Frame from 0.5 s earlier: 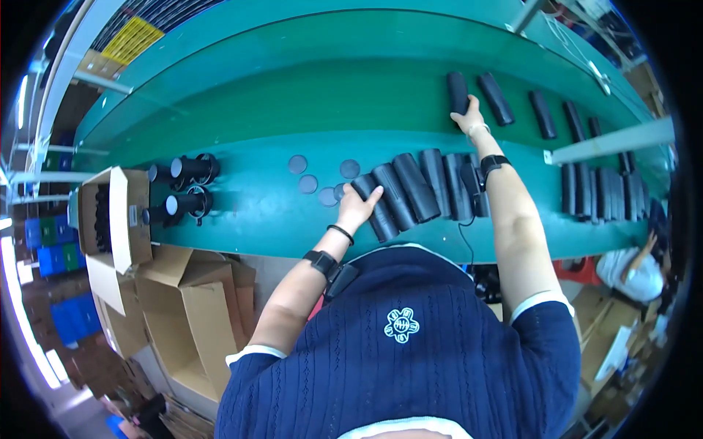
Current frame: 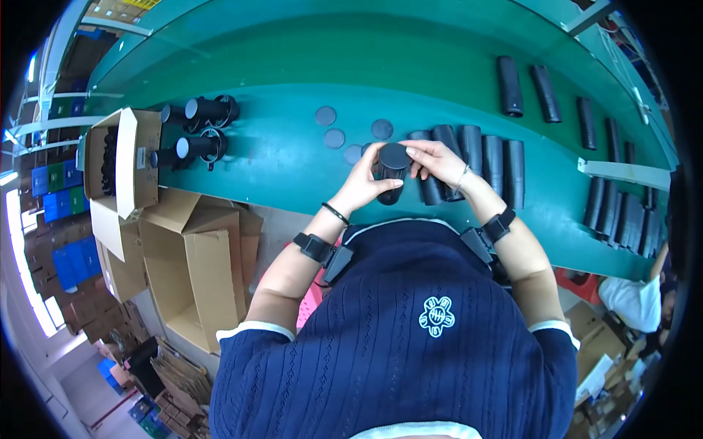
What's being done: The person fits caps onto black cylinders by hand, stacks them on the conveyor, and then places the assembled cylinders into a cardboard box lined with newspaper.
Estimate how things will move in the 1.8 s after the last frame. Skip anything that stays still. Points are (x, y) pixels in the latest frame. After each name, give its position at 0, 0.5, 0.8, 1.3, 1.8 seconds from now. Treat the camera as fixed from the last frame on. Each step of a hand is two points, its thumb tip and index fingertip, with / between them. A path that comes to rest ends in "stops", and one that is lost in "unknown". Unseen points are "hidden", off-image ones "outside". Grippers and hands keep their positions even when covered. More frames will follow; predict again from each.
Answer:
black cylinder: (390, 179) (392, 195) (374, 171) (385, 147) (466, 66)
round black cap: (394, 156) (391, 187) (342, 158) (349, 138) hidden
left hand: (402, 185)/(392, 144) (396, 195)/(395, 171) (333, 165)/(357, 142) (328, 131)/(354, 118) (428, 152)/(411, 138)
right hand: (410, 150)/(399, 144) (402, 183)/(391, 172) (400, 202)/(389, 154) (422, 164)/(417, 120) (466, 93)/(482, 71)

